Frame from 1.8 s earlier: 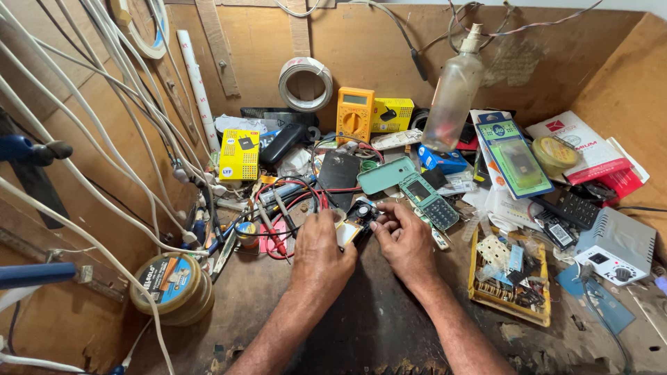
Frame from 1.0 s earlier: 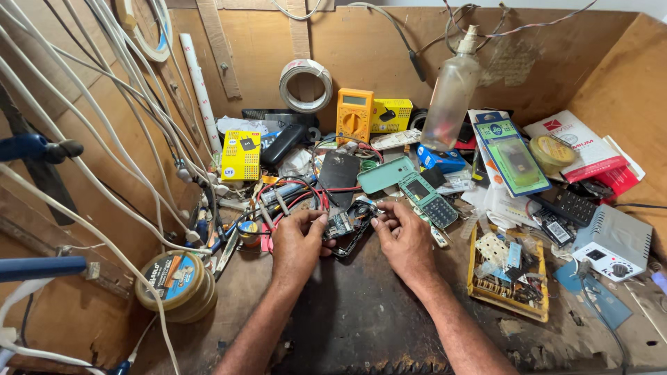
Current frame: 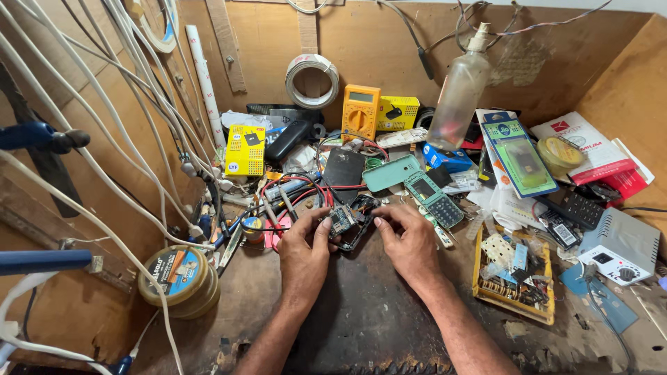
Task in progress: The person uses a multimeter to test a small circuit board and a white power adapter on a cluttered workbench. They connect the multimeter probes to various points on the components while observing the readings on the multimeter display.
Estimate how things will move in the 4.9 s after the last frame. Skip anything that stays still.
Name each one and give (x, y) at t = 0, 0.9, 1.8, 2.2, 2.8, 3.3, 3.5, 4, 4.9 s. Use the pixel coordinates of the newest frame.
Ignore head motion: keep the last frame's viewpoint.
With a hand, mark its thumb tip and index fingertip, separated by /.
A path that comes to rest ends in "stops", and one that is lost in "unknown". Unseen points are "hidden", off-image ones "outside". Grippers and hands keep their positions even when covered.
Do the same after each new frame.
small phone circuit board: (342, 218) (336, 212) (339, 213) (346, 213) (345, 206) (313, 193) (319, 199) (313, 199) (358, 221)
black phone housing: (357, 225) (354, 227) (351, 225) (351, 225) (351, 225) (343, 215) (344, 220) (351, 220) (438, 181)
left hand: (328, 221)/(330, 210) (319, 212)/(321, 199) (322, 215)/(326, 203) (330, 219)/(335, 207) (331, 219)/(331, 205) (294, 192)/(297, 179) (297, 193)/(302, 183) (289, 195)/(296, 185) (335, 218)/(343, 211)
right hand: (377, 221)/(374, 212) (375, 222)/(376, 213) (373, 189)/(382, 202) (359, 205)/(375, 211) (387, 191)/(391, 188) (345, 236)/(353, 224) (339, 248)/(345, 234) (364, 232)/(357, 214) (396, 212)/(394, 203)

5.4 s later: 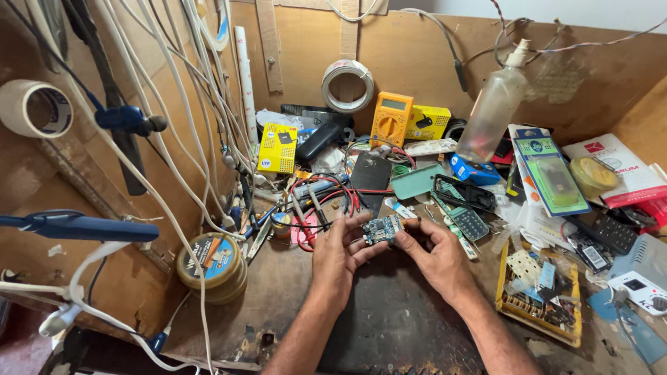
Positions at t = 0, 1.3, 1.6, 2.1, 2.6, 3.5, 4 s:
small phone circuit board: (382, 229) (387, 229) (387, 223) (383, 208) (390, 218) (392, 237) (394, 246)
left hand: (336, 215)/(360, 219) (382, 239)/(378, 215) (381, 233)/(375, 213) (389, 215)/(377, 194) (384, 238)/(369, 214) (389, 223)/(389, 216) (385, 227)/(389, 222)
right hand: (397, 235)/(397, 228) (402, 240)/(403, 233) (403, 237)/(402, 228) (421, 225)/(412, 240) (427, 202)/(403, 211) (402, 219)/(396, 206) (408, 212)/(400, 217)

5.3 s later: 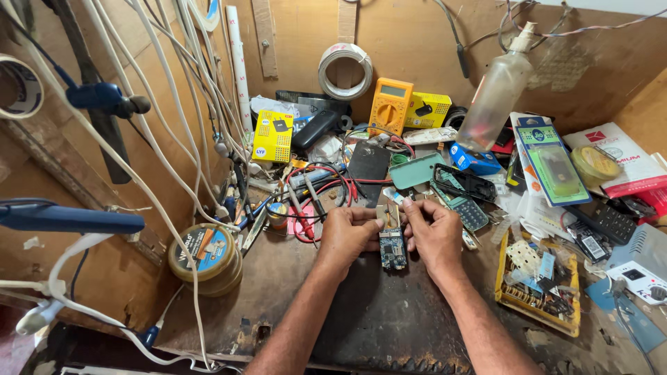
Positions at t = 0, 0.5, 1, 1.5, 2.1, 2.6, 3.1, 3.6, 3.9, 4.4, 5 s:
small phone circuit board: (392, 239) (388, 234) (382, 226) (384, 226) stops
red multimeter probe: (299, 213) (299, 213) (299, 213) (299, 213) (299, 213) (299, 213) (299, 213) hidden hidden hidden (326, 126)
left hand: (381, 220)/(384, 215) (378, 216)/(376, 213) (360, 217)/(356, 198) (370, 232)/(372, 200) (370, 230)/(371, 202) (339, 204)/(341, 189) (351, 173)/(349, 172) (310, 182)/(306, 174) (304, 165)/(293, 150) (313, 176)/(284, 153) (301, 121)/(296, 120)

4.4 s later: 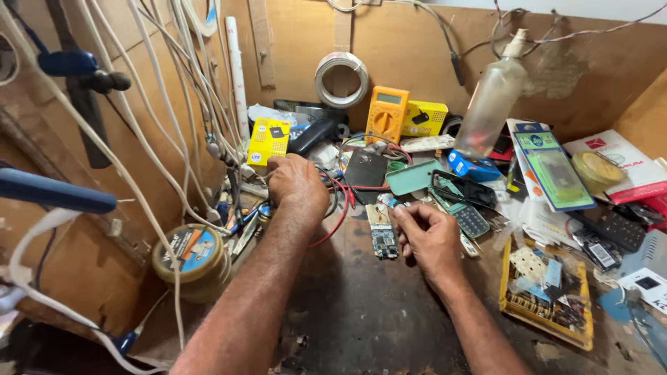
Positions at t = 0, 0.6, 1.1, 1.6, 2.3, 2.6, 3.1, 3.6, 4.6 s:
red multimeter probe: hidden (318, 124) (362, 137) (387, 161) (416, 188) (415, 187) (409, 194) (409, 200) (289, 199)
black multimeter probe: hidden hidden hidden (389, 184) (422, 168) (421, 167) (418, 168) (421, 173) (426, 179)
left hand: (311, 187)/(282, 164) (299, 131)/(294, 130) (367, 165)/(347, 178) (374, 191)/(372, 195) (380, 140)/(382, 131) (386, 148)/(375, 131) (380, 119)/(371, 126) (381, 119)/(375, 127) (313, 185)/(322, 188)
right hand: (398, 211)/(395, 222) (395, 216)/(392, 226) (378, 218)/(384, 196) (384, 207)/(375, 209) (404, 191)/(401, 204) (402, 191)/(400, 203) (402, 190)/(400, 204) (404, 189)/(401, 202) (421, 187)/(406, 195)

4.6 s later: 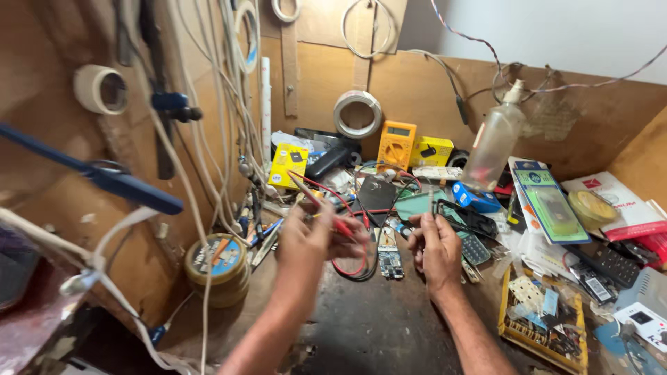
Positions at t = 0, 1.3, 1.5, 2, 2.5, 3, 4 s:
red multimeter probe: (325, 210) (356, 219) (356, 222) (358, 222) (358, 223) (358, 224) (384, 228)
black multimeter probe: (431, 206) (443, 226) (432, 233) (430, 233) (430, 234) (428, 236) (398, 229)
left hand: (327, 207)/(335, 209) (371, 227)/(367, 220) (370, 229)/(367, 223) (371, 229)/(369, 223) (371, 230)/(367, 224) (371, 232)/(366, 225) (386, 238)/(394, 219)
right hand: (427, 215)/(412, 221) (429, 232)/(426, 230) (414, 238)/(416, 233) (413, 239)/(418, 234) (411, 239)/(417, 235) (409, 242)/(415, 237) (391, 252)/(391, 243)

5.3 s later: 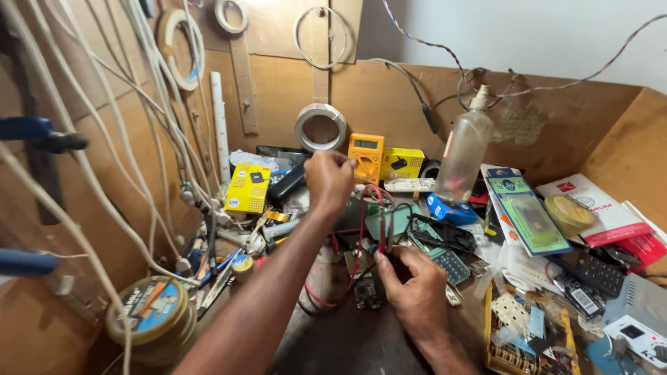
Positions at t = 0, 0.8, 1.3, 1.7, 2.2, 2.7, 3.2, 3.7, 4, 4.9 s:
red multimeter probe: (381, 234) (376, 236) (375, 235) (374, 235) (376, 235) (376, 235) (375, 235) (376, 232) (346, 245) (316, 238)
black multimeter probe: (391, 233) (384, 237) (383, 236) (382, 236) (383, 236) (384, 236) (383, 236) (385, 232) (394, 228) (420, 237)
left hand: (354, 158)/(348, 161) (362, 163)/(352, 156) (362, 164)/(354, 161) (363, 165)/(351, 162) (361, 162)/(355, 157) (359, 164)/(352, 160) (362, 162)/(351, 160) (353, 213)/(358, 221) (338, 231)/(344, 236) (339, 245)/(338, 242)
right hand: (379, 255)/(386, 253) (373, 262)/(381, 258) (372, 261)/(381, 260) (372, 262)/(381, 260) (373, 262)/(382, 263) (372, 261)/(383, 262) (373, 261)/(383, 262) (374, 261)/(382, 258) (381, 257)/(381, 252) (401, 246)/(397, 238)

